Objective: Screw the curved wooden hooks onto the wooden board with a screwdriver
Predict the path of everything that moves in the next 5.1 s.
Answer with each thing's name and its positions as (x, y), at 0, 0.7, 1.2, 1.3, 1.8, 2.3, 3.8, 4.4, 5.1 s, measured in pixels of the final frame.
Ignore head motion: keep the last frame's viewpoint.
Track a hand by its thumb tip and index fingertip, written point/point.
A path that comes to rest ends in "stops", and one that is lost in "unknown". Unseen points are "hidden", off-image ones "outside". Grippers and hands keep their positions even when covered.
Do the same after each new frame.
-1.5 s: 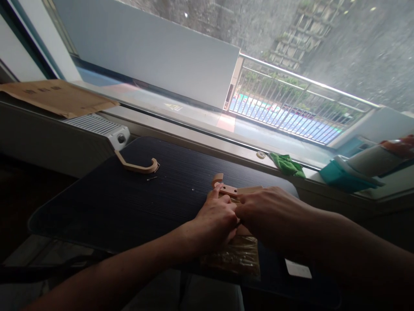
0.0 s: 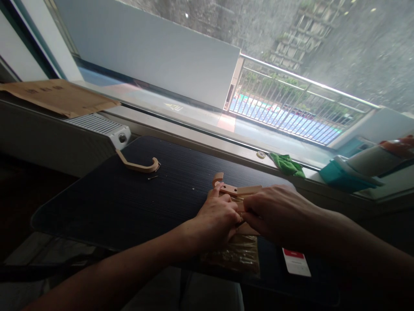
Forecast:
right hand: (246, 213)/(248, 222) (252, 215)/(258, 228) (248, 219)/(243, 226) (250, 218)/(249, 228) unknown

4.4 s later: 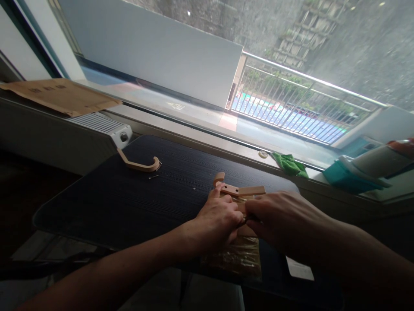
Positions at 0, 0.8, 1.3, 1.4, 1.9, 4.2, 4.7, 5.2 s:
left hand: (238, 230)/(239, 229) (238, 229)/(239, 228) (238, 227)/(238, 228) (239, 228)/(237, 230) (239, 227)/(240, 226) (236, 236)/(246, 224) (233, 231)/(238, 233) (230, 279)/(245, 242)

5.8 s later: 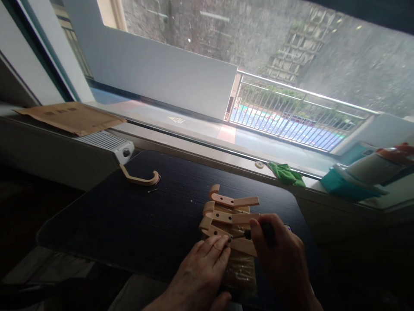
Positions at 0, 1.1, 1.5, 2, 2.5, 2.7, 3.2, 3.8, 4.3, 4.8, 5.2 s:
black-handled screwdriver: (255, 232) (238, 229) (242, 230) (244, 227) (243, 227) (243, 227) (246, 228) (244, 226) stops
left hand: (219, 295)/(233, 253) (201, 237)/(202, 223) (204, 240)/(206, 224) stops
right hand: (254, 224)/(257, 230) (246, 225)/(243, 237) (250, 230)/(245, 235) (251, 227)/(246, 231) (253, 228)/(249, 231) (257, 223)/(246, 230) (255, 229)/(247, 230) (254, 225)/(247, 229) (249, 221)/(248, 227) (250, 220)/(247, 228) (253, 221)/(238, 224)

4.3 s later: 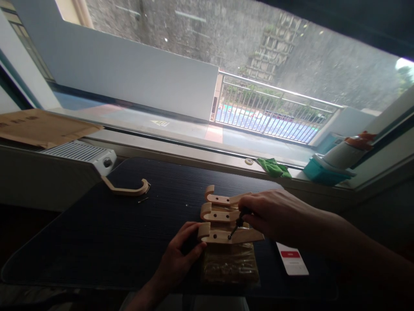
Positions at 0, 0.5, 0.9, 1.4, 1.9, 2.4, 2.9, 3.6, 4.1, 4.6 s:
left hand: (203, 242)/(204, 227) (203, 242)/(204, 227) (203, 242)/(204, 227) (204, 243)/(204, 227) (203, 243)/(204, 228) (203, 243)/(204, 227) (199, 244)/(199, 226) (213, 291)/(235, 267) (225, 286)/(236, 263) (217, 280)/(232, 248)
right hand: (247, 217)/(247, 222) (248, 215)/(246, 224) (251, 215)/(237, 220) (250, 219)/(242, 225) (247, 222)/(243, 225) (244, 219)/(249, 221) (249, 220)/(245, 224) (250, 221)/(248, 226) (252, 221)/(243, 227) (252, 221)/(249, 232)

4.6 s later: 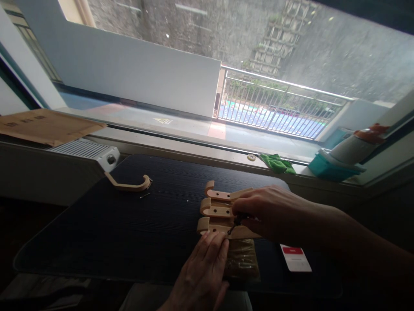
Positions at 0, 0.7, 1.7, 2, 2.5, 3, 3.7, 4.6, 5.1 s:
left hand: (216, 274)/(231, 243) (222, 262)/(235, 250) (228, 232)/(227, 238) (229, 233)/(229, 236) (229, 232)/(228, 236) (229, 232)/(229, 237) (229, 233)/(230, 237) (227, 234)/(225, 239) (226, 233)/(225, 237)
right hand: (251, 216)/(247, 227) (246, 216)/(246, 224) (241, 218)/(241, 222) (248, 216)/(245, 224) (245, 218)/(245, 223) (246, 216)/(251, 221) (248, 216)/(246, 226) (243, 216)/(246, 220) (239, 215)/(243, 218)

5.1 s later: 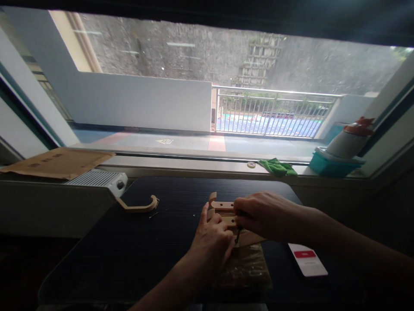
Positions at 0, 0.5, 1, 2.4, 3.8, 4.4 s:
black-handled screwdriver: (239, 227) (238, 227) (239, 227) (238, 224) (240, 228) (238, 216)
left hand: (234, 241)/(233, 246) (234, 241)/(233, 246) (234, 242)/(233, 246) (234, 242)/(235, 245) (244, 242)/(244, 235) (239, 229)/(239, 236)
right hand: (239, 219)/(244, 222) (239, 220)/(245, 224) (237, 219)/(244, 223) (242, 220)/(245, 225) (239, 219)/(247, 226) (335, 251)/(324, 242)

